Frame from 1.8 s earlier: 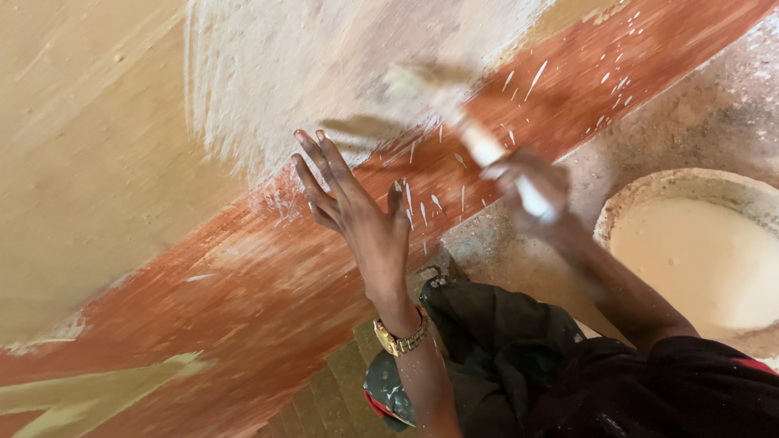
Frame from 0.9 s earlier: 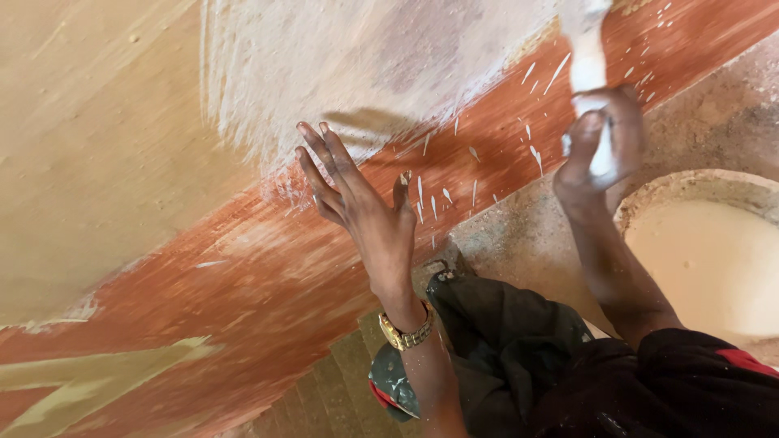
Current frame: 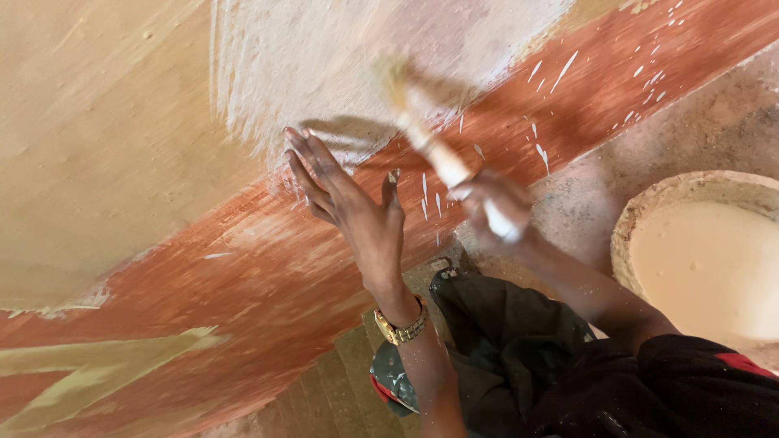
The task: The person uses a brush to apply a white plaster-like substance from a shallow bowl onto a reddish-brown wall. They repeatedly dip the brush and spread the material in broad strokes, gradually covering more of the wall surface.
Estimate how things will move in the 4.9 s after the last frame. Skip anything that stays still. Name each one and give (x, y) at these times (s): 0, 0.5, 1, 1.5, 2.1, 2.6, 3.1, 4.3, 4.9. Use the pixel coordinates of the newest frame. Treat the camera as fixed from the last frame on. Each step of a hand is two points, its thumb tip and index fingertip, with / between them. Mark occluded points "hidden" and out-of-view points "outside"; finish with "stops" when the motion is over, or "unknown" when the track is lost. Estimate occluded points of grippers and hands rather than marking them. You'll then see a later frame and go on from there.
white-handled paintbrush: (435, 148) (566, 67) (577, 52) (477, 112) (470, 127) (439, 145) (534, 91) (535, 93) (550, 84)
left hand: (390, 177)/(308, 136) (403, 178)/(322, 132) (419, 171)/(331, 126) (410, 179)/(320, 133) (413, 178)/(321, 135) (413, 174)/(332, 128) (398, 180)/(330, 127) (390, 184)/(314, 136) (403, 181)/(327, 129)
right hand: (470, 198)/(461, 191) (573, 123)/(565, 105) (587, 112)/(571, 96) (512, 164)/(501, 153) (516, 168)/(505, 163) (477, 187)/(472, 182) (540, 148)/(533, 144) (542, 152)/(538, 136) (563, 141)/(556, 128)

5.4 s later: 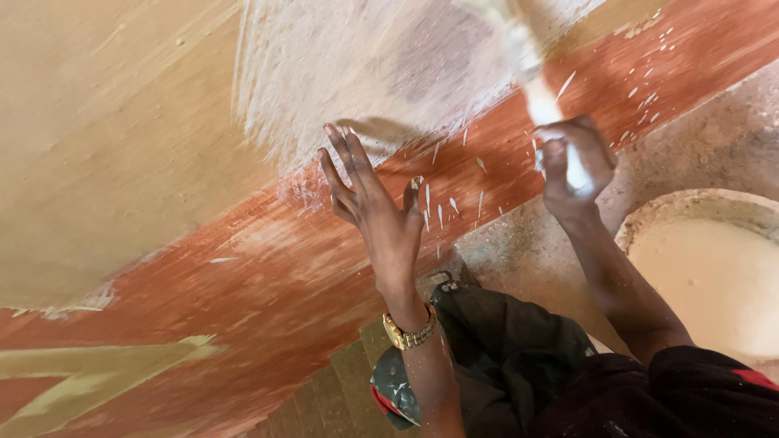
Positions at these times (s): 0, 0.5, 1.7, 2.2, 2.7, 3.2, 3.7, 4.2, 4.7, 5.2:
white-handled paintbrush: (537, 90) (472, 128) (427, 142) (510, 87) (576, 82) (468, 146) (452, 154) (532, 104) (570, 88) (464, 150)
left hand: (422, 183)/(344, 132) (421, 177)/(344, 134) (393, 184)/(323, 140) (403, 181)/(327, 140) (399, 179)/(336, 134) (397, 176)/(336, 132) (400, 172)/(342, 130) (408, 178)/(350, 132) (415, 186)/(348, 132) (414, 180)/(350, 131)
right hand: (553, 141)/(545, 129) (511, 174)/(504, 171) (466, 183)/(459, 179) (521, 120)/(511, 109) (580, 130)/(572, 117) (509, 190)/(498, 187) (489, 198)/(482, 192) (547, 158)/(538, 149) (573, 137)/(564, 129) (500, 195)/(493, 191)

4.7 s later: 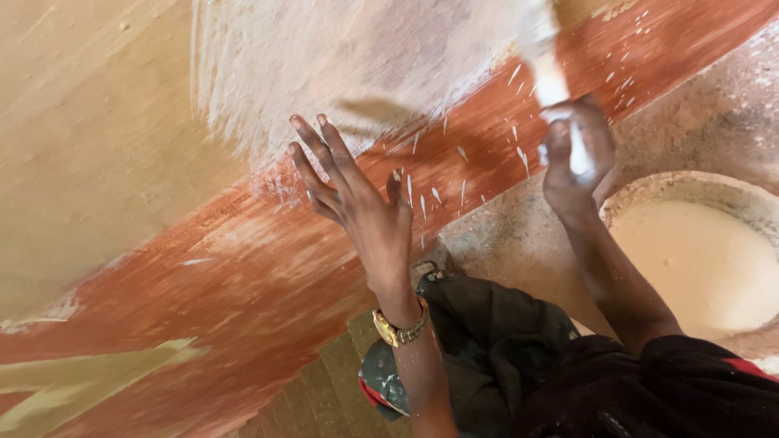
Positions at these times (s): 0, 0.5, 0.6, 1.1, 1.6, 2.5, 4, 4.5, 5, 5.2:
white-handled paintbrush: (548, 73) (442, 140) (501, 90) (400, 178) (464, 119) (457, 143) (504, 84) (405, 162) (545, 70) (424, 139)
left hand: (393, 178)/(320, 124) (393, 171)/(322, 122) (396, 173)/(325, 120) (361, 180)/(285, 137) (362, 180)/(292, 132) (364, 178)/(288, 130) (369, 178)/(291, 133) (371, 176)/(293, 133) (381, 174)/(300, 128) (370, 179)/(291, 135)
right hand: (551, 124)/(543, 116) (480, 184)/(473, 181) (525, 138)/(514, 134) (436, 215)/(430, 208) (483, 166)/(476, 160) (491, 188)/(483, 185) (546, 130)/(531, 122) (440, 210)/(435, 199) (541, 127)/(538, 112) (450, 192)/(447, 182)

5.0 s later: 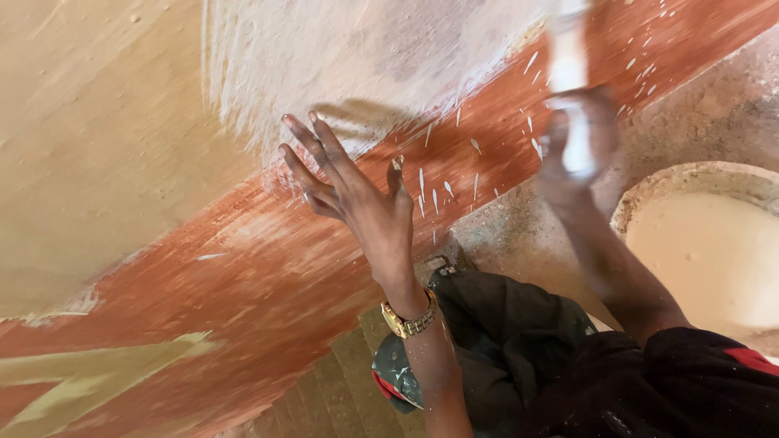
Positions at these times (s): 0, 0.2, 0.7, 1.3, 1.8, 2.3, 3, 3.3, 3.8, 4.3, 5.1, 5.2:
white-handled paintbrush: (567, 55) (438, 130) (590, 52) (511, 88) (434, 166) (577, 66) (587, 67) (432, 152) (600, 54) (450, 145) (453, 137) (497, 96)
left hand: (395, 166)/(313, 120) (383, 172)/(304, 126) (395, 168)/(316, 117) (399, 164)/(317, 119) (390, 166)/(327, 116) (393, 168)/(322, 116) (395, 165)/(317, 124) (369, 168)/(304, 126) (378, 174)/(316, 123) (381, 178)/(316, 124) (375, 176)/(314, 127) (382, 175)/(318, 126)
right hand: (561, 116)/(558, 100) (465, 185)/(462, 174) (584, 107)/(577, 95) (542, 141)/(533, 133) (460, 210)/(455, 205) (578, 119)/(572, 108) (579, 120)/(573, 106) (453, 201)/(448, 189) (601, 108)/(595, 94) (491, 181)/(484, 181) (485, 178)/(481, 174) (516, 143)/(509, 143)

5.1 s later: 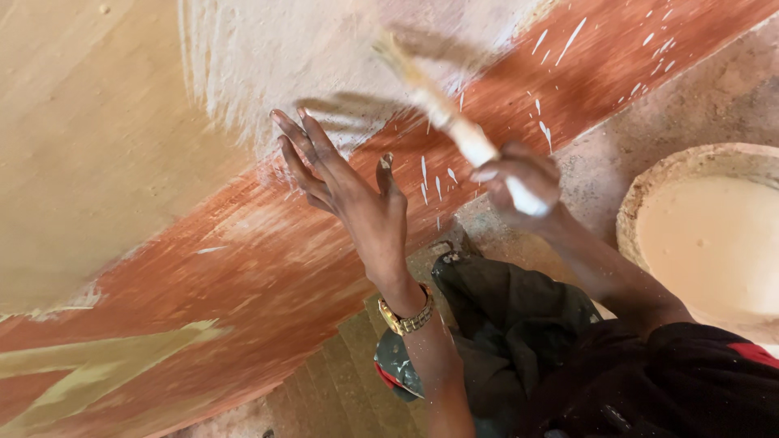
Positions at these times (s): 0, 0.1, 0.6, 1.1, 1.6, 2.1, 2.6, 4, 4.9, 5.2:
white-handled paintbrush: (456, 125) (503, 81) (434, 150) (599, 44) (513, 80) (457, 130) (616, 27) (564, 46) (542, 41) (449, 113)
left hand: (375, 168)/(308, 119) (382, 167)/(312, 119) (383, 158)/(308, 115) (393, 160)/(309, 114) (399, 153)/(316, 112) (403, 151)/(315, 113) (408, 153)/(324, 104) (385, 165)/(303, 123) (386, 160)/(301, 118) (382, 157)/(291, 126)
right hand: (490, 169)/(486, 165) (524, 132)/(516, 132) (466, 195)/(461, 189) (590, 109)/(585, 91) (541, 132)/(530, 124) (487, 176)/(482, 169) (617, 85)/(609, 72) (574, 100)/(563, 86) (540, 103)/(533, 88) (484, 164)/(476, 156)

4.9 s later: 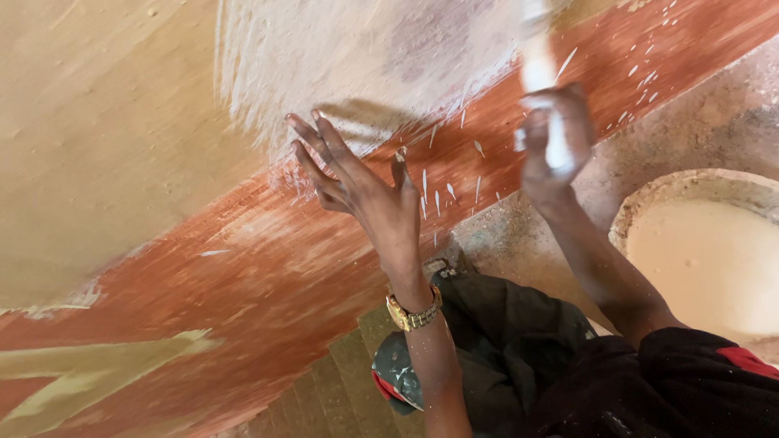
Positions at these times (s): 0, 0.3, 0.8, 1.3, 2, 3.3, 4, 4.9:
white-handled paintbrush: (538, 61) (452, 123) (435, 126) (549, 70) (485, 95) (518, 85) (440, 149) (403, 153)
left hand: (392, 166)/(317, 121) (388, 162)/(307, 127) (387, 165)/(303, 131) (393, 168)/(311, 119) (396, 162)/(319, 118) (381, 179)/(298, 133) (367, 181)/(288, 147) (353, 167)/(266, 159)
right hand: (536, 116)/(529, 103) (485, 170)/(476, 163) (464, 170)/(458, 166) (557, 131)/(547, 119) (501, 143)/(495, 139) (521, 135)/(518, 126) (476, 193)/(470, 190) (449, 193)/(444, 192)

